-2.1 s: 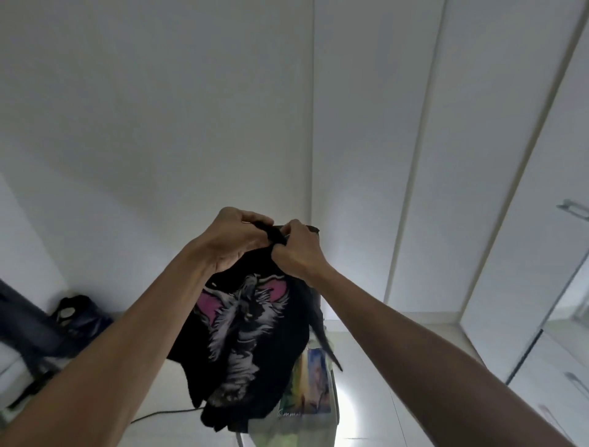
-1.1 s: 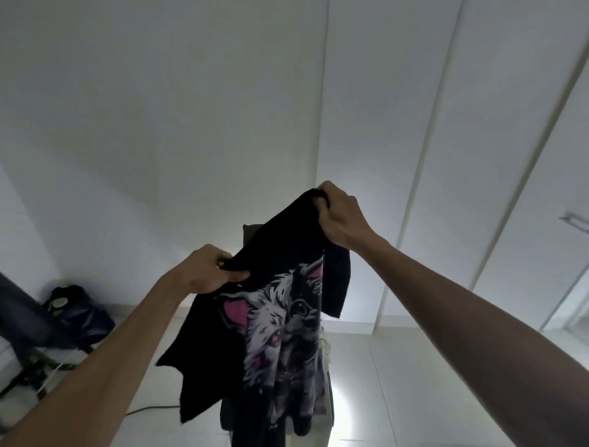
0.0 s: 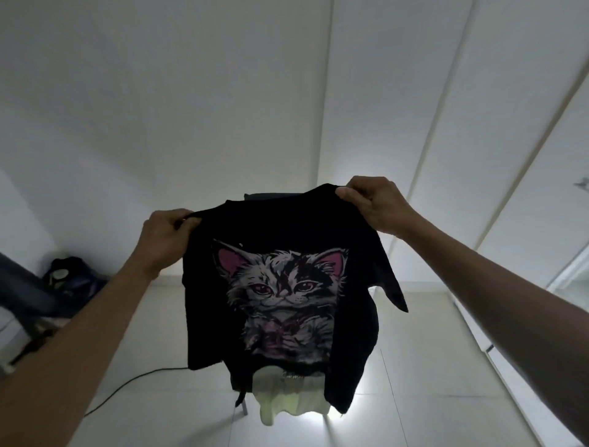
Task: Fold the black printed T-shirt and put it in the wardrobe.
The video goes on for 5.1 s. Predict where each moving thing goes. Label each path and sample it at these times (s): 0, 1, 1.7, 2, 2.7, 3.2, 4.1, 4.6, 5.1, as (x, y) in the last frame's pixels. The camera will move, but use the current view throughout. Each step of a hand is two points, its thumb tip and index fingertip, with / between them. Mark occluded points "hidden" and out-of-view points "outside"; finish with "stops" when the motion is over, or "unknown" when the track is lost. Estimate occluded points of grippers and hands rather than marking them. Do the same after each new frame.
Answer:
black cat-print T-shirt: (283, 290) (265, 340) outside (274, 442) (263, 366) (284, 317) (284, 329) (279, 328) (280, 333)
left hand: (195, 218)/(203, 226) (176, 245)/(177, 255) (179, 327)/(170, 339) (164, 344)/(167, 346) (190, 337)/(192, 343) (232, 294)/(233, 290) (260, 297)/(258, 294) (270, 324)/(278, 314) (260, 333)/(269, 327)
right hand: (338, 188)/(348, 204) (355, 279)/(368, 291) (415, 343)/(448, 355) (378, 343)/(385, 346) (345, 333)/(344, 342) (330, 280)/(326, 279) (307, 297)/(314, 291) (290, 334)/(303, 328) (268, 364)/(281, 366)

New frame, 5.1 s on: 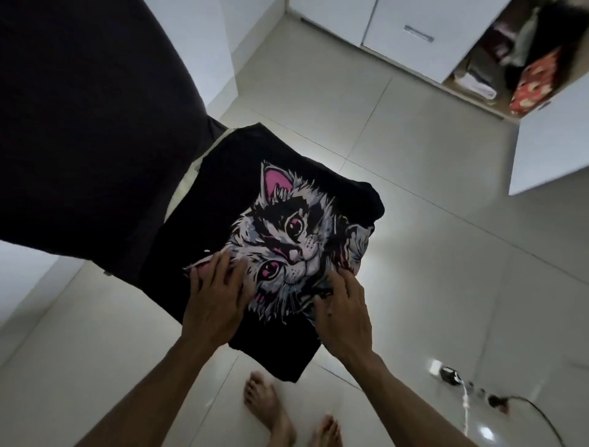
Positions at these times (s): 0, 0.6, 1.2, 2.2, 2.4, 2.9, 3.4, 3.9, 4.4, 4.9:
black cat-print T-shirt: (271, 247) (277, 250) (278, 260) (289, 233) (287, 228) (275, 225) (271, 229) (266, 226) (272, 226) (287, 230)
left hand: (251, 286)/(242, 261) (249, 372)/(259, 348) (263, 349)/(270, 341) (256, 209)/(258, 216) (255, 190)/(265, 176) (200, 212)/(183, 210) (168, 229)/(156, 246) (155, 245)/(151, 240) (290, 256)/(274, 221) (303, 265)/(302, 231)
right hand: (317, 296)/(329, 274) (275, 391)/(290, 377) (313, 383)/(319, 388) (367, 305)/(359, 300) (375, 287)/(373, 278) (257, 222)/(287, 195) (273, 193)/(282, 196) (266, 206)/(283, 196) (344, 285)/(356, 289) (364, 279)/(362, 267)

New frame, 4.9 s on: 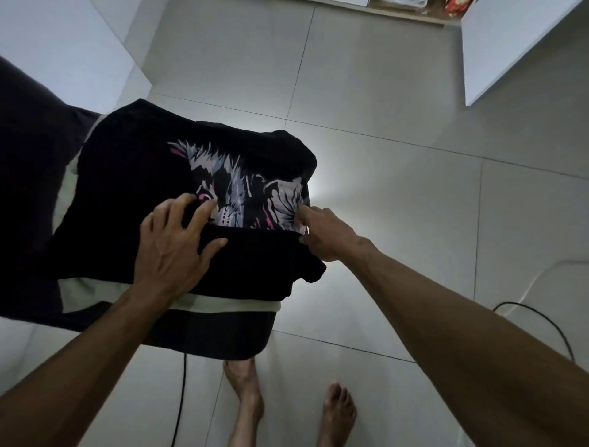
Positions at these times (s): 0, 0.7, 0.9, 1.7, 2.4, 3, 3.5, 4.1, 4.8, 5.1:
black cat-print T-shirt: (189, 207) (181, 210) (177, 210) (181, 209) (160, 209) (172, 208) (163, 208) (189, 209) (209, 190) (200, 194)
left hand: (220, 241)/(205, 204) (148, 214)/(137, 210) (132, 214)/(119, 206) (151, 153)/(139, 152) (41, 268)/(57, 237) (117, 199)/(119, 196) (150, 198)/(151, 183) (219, 121)/(210, 105) (264, 114)/(243, 111) (251, 110)/(236, 99)
right hand: (303, 236)/(300, 223) (198, 207)/(209, 183) (160, 197)/(183, 152) (178, 181)/(191, 171) (181, 262)/(163, 247) (170, 210)/(183, 213) (185, 196)/(193, 188) (275, 133)/(283, 127) (299, 142)/(306, 139) (327, 137)/(329, 134)

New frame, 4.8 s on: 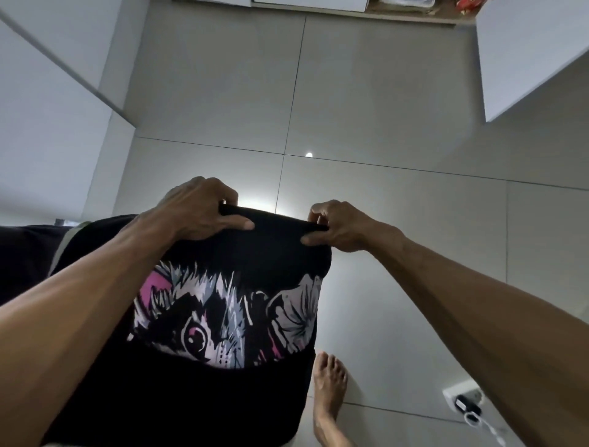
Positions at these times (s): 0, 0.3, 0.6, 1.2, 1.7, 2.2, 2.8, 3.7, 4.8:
black cat-print T-shirt: (198, 332) (187, 340) (177, 362) (165, 379) (164, 371) (174, 379) (154, 388) (150, 370) (126, 395)
left hand: (257, 223)/(230, 219) (239, 224)/(222, 203) (161, 257)/(158, 266) (100, 345)/(108, 350) (91, 397)/(104, 383) (102, 405)/(117, 374) (32, 319)/(24, 291) (62, 350)/(49, 341) (40, 406)/(44, 386)
right hand: (302, 238)/(310, 230) (335, 229)/(337, 228) (349, 289)/(344, 286) (325, 338)/(320, 331) (309, 372)/(306, 364) (303, 402)/(302, 382) (175, 305)/(176, 278) (135, 417)/(121, 385) (73, 413)/(76, 396)

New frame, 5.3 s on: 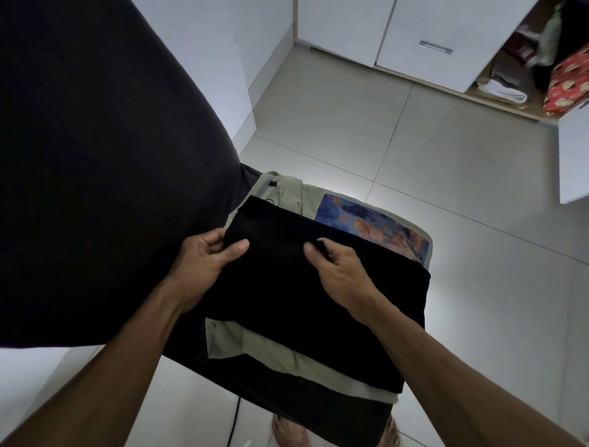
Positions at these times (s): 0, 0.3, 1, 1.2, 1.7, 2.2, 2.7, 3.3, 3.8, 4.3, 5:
black cat-print T-shirt: (318, 290) (314, 286) (315, 286) (312, 286) (322, 287) (330, 290) (341, 296) (340, 296) (383, 318) (447, 344) (432, 317)
left hand: (249, 246)/(250, 241) (253, 228)/(254, 237) (280, 227)/(270, 223) (310, 258)/(297, 242) (347, 277)/(322, 262) (426, 327)/(421, 340) (451, 322)/(432, 331) (407, 357)/(388, 374) (463, 379)/(445, 372) (533, 430)/(525, 429) (423, 378)/(426, 388)
right hand: (304, 247)/(299, 258) (322, 242)/(322, 255) (337, 262)/(341, 258) (345, 279)/(347, 276) (414, 299)/(414, 303) (421, 279)/(411, 254) (426, 283)/(425, 272) (426, 324)/(420, 307) (470, 350)/(463, 340) (558, 359)/(532, 346) (466, 281)/(450, 265)

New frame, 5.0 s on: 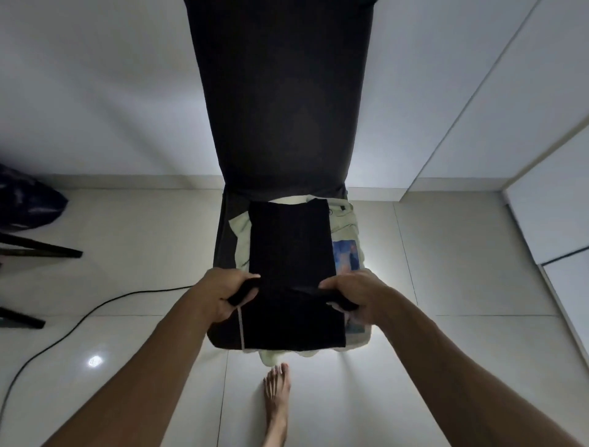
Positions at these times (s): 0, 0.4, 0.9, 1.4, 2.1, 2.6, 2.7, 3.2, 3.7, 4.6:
black cat-print T-shirt: (293, 277) (291, 259) (292, 247) (293, 253) (291, 255) (291, 257) (290, 252) (278, 235) (290, 234) (296, 227)
left hand: (261, 280)/(257, 283) (266, 217)/(265, 228) (261, 204)/(260, 211) (265, 201)/(255, 207) (254, 298)/(246, 302) (267, 297)/(249, 293) (287, 275)/(277, 281) (298, 236)/(296, 237) (274, 186)/(282, 196) (248, 210)/(255, 227)
right hand: (322, 292)/(328, 284) (315, 226)/(316, 234) (313, 205)/(311, 209) (313, 207)/(322, 211) (328, 291)/(332, 292) (326, 293)/(339, 296) (320, 287)/(324, 287) (284, 282)/(276, 285) (311, 236)/(304, 264) (327, 212)/(326, 211)

